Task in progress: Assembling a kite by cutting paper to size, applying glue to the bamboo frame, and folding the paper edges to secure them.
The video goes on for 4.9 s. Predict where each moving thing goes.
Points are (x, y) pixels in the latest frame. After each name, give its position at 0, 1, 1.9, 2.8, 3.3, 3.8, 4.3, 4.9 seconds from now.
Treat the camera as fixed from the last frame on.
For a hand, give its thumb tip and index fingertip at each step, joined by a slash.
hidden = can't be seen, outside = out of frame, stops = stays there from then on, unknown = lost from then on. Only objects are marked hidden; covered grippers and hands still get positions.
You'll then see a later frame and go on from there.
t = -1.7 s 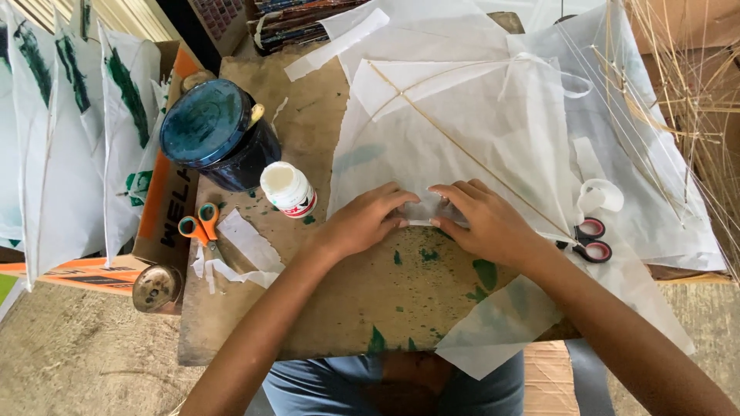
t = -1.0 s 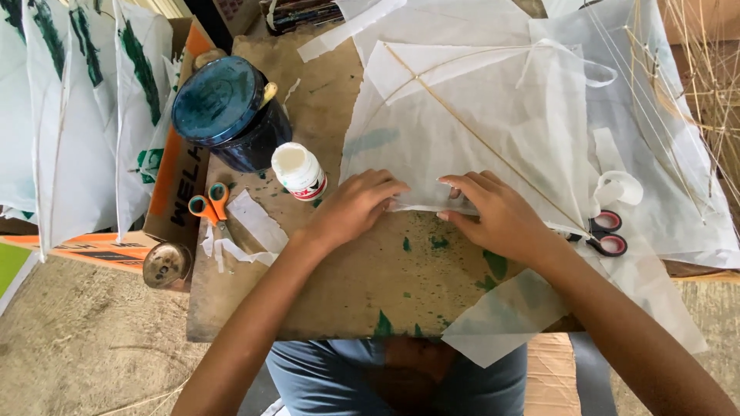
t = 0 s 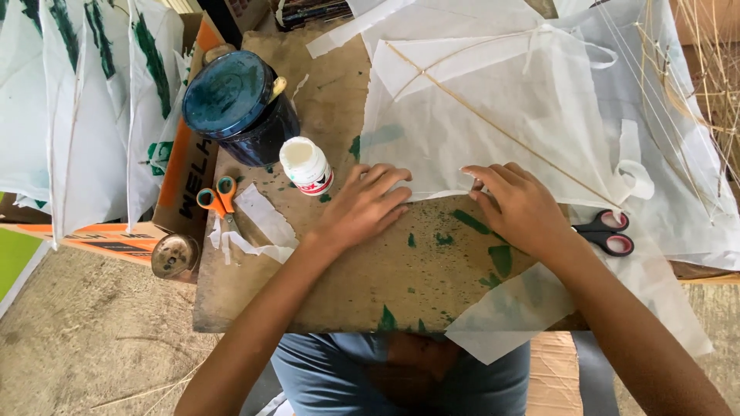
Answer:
left hand: (402, 206)/(404, 198) (395, 196)/(413, 184) (387, 197)/(397, 171) (375, 208)/(368, 193) (370, 197)/(364, 200) (417, 194)/(404, 163) (402, 192)/(389, 151) (396, 207)/(394, 178)
right hand: (473, 193)/(466, 175) (463, 205)/(457, 180) (449, 195)/(443, 176) (461, 190)/(457, 172) (437, 192)/(434, 169) (437, 192)/(436, 158) (451, 195)/(460, 151) (441, 197)/(437, 168)

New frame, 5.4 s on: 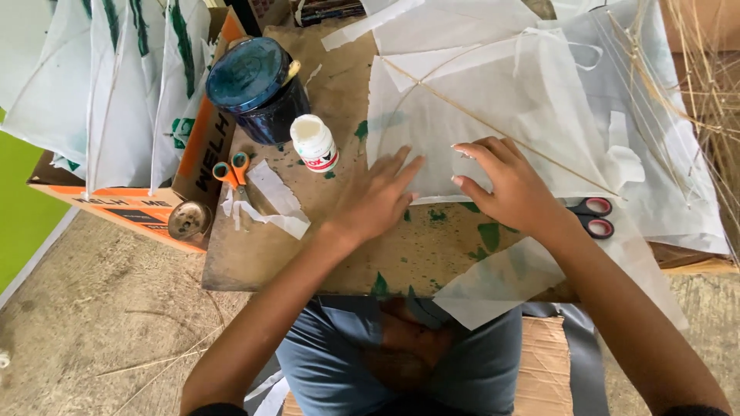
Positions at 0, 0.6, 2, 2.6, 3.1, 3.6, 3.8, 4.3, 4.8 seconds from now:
white paper kite with bamboo frame: (479, 119) (463, 103) (442, 71) (442, 84) (467, 101) (470, 101) (482, 103) (483, 109) (478, 110)
left hand: (414, 192)/(426, 154) (417, 182)/(425, 141) (416, 143)/(413, 96) (393, 148)/(400, 96) (412, 145)/(417, 99) (402, 113)/(415, 75) (395, 106)/(405, 72) (389, 125)/(401, 94) (363, 118)/(375, 83)
right hand: (460, 175)/(454, 150) (486, 171)/(456, 145) (470, 171)/(447, 135) (455, 151)/(445, 113) (461, 162)/(448, 115) (443, 168)/(434, 125) (432, 161)/(429, 115) (431, 169)/(426, 110) (411, 149)/(402, 100)

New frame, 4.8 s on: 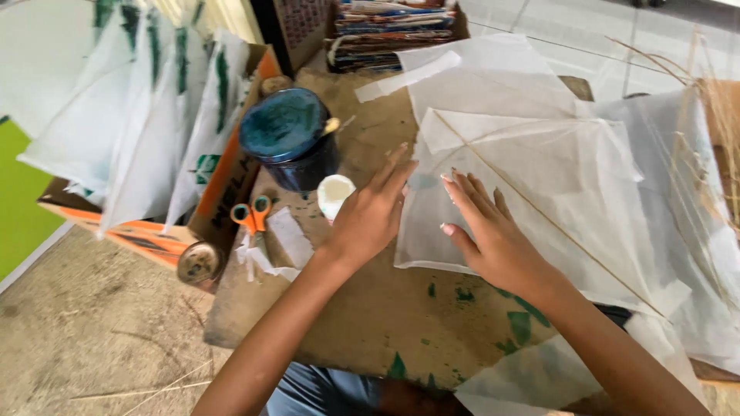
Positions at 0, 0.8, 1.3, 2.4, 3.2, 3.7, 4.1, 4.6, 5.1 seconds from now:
white paper kite with bamboo frame: (520, 196) (520, 196) (520, 196) (520, 196) (520, 196) (520, 196) (520, 196) (531, 205) (534, 205)
small white glue jar: (336, 198) (351, 202) (382, 215) (380, 215) (379, 212) (321, 186) stops
left hand: (401, 193)/(419, 161) (323, 181)/(341, 172) (366, 197)/(386, 195) (363, 198)/(384, 193) (360, 193)/(383, 190) (305, 182)/(313, 153) (375, 229)/(376, 198) (395, 210)/(395, 187) (401, 188)/(407, 177)
right hand: (446, 229)/(444, 179) (357, 226)/(349, 198) (394, 251)/(384, 231) (385, 256)/(379, 235) (376, 248)/(380, 242) (428, 190)/(422, 163) (434, 222)/(427, 194) (452, 256)/(442, 223) (445, 223)/(436, 190)

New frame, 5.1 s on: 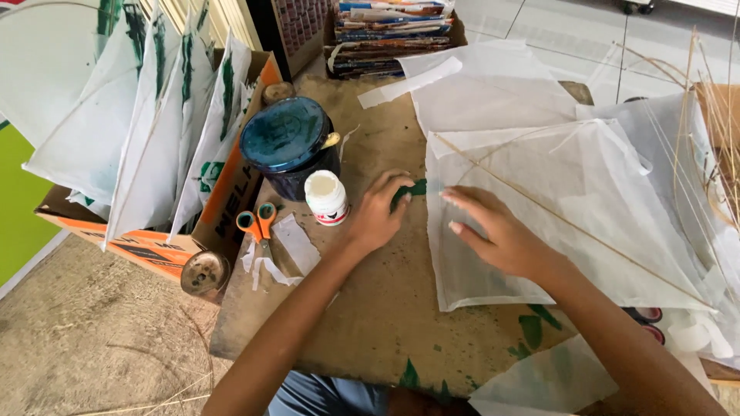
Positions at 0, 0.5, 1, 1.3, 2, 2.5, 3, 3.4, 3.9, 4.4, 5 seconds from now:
white paper kite with bamboo frame: (543, 208) (552, 211) (542, 203) (543, 204) (546, 206) (546, 207) (555, 235) stops
left hand: (407, 193)/(413, 182) (410, 145)/(425, 138) (407, 144)/(426, 131) (406, 145)/(427, 130) (404, 146)/(427, 129) (403, 143)/(424, 124) (402, 157)/(424, 139) (399, 171)/(423, 156) (397, 171)/(420, 152) (401, 177)/(428, 166) (395, 168)/(414, 145)
right hand: (453, 228)/(444, 195) (431, 174)/(439, 148) (423, 168)/(432, 143) (423, 167)/(431, 146) (421, 172)/(426, 162) (419, 173)/(429, 142) (416, 205)/(428, 166) (412, 210)/(425, 175) (418, 209)/(424, 175) (413, 206)/(423, 178) (412, 207)/(428, 164)

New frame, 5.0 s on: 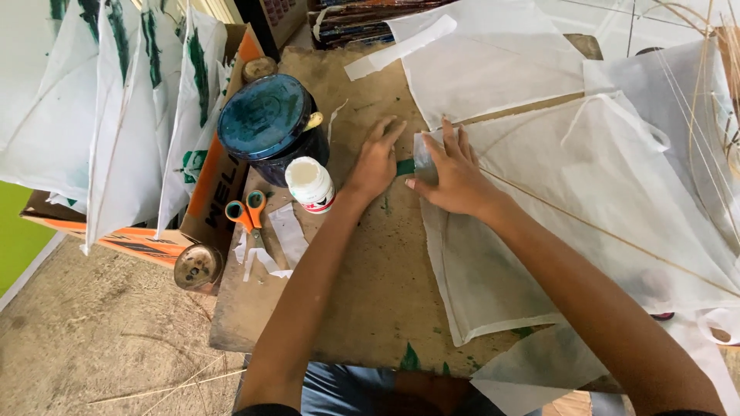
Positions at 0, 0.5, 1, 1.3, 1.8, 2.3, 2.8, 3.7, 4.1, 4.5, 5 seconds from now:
small white glue jar: (310, 185) (310, 185) (310, 185) (310, 185) (310, 185) (310, 185) (310, 185) (342, 188) (348, 193) (342, 190) (315, 185)
left hand: (387, 144)/(406, 118) (378, 147)/(397, 116) (376, 149)/(394, 115) (376, 148)/(394, 115) (376, 148)/(395, 117) (379, 147)/(401, 116) (342, 136)/(359, 112) (311, 183)/(327, 170) (319, 189)/(334, 176) (311, 189)/(325, 170) (294, 204)/(293, 175)
right hand: (407, 186)/(422, 138) (396, 178)/(414, 146) (393, 175)/(419, 137) (401, 173)/(413, 146) (397, 169)/(417, 139) (412, 161)/(428, 109) (416, 143)/(405, 95) (347, 226)/(349, 217) (357, 241)/(342, 209) (350, 226)/(335, 195) (410, 185)/(396, 147)

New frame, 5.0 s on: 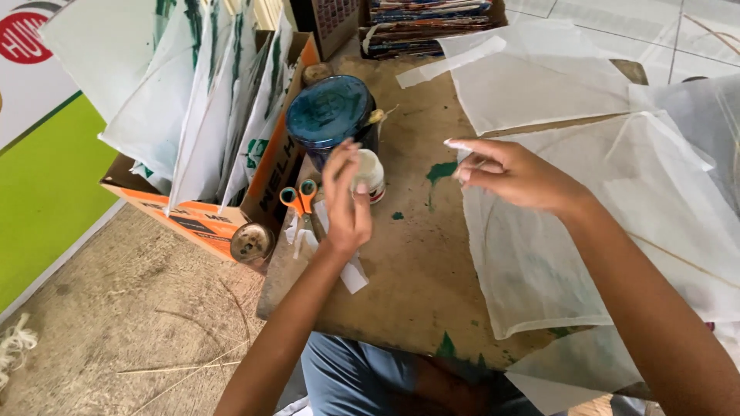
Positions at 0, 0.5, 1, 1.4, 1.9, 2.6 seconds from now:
left hand: (359, 182)/(363, 156) (438, 142)/(450, 126) (436, 147)/(444, 125) (434, 145)/(439, 123) (434, 147)/(440, 123) (442, 154)/(458, 138)
right hand: (464, 177)/(452, 143) (464, 170)/(463, 146) (460, 166)/(463, 131) (462, 166)/(463, 147) (465, 163)/(474, 122) (463, 190)/(462, 168)

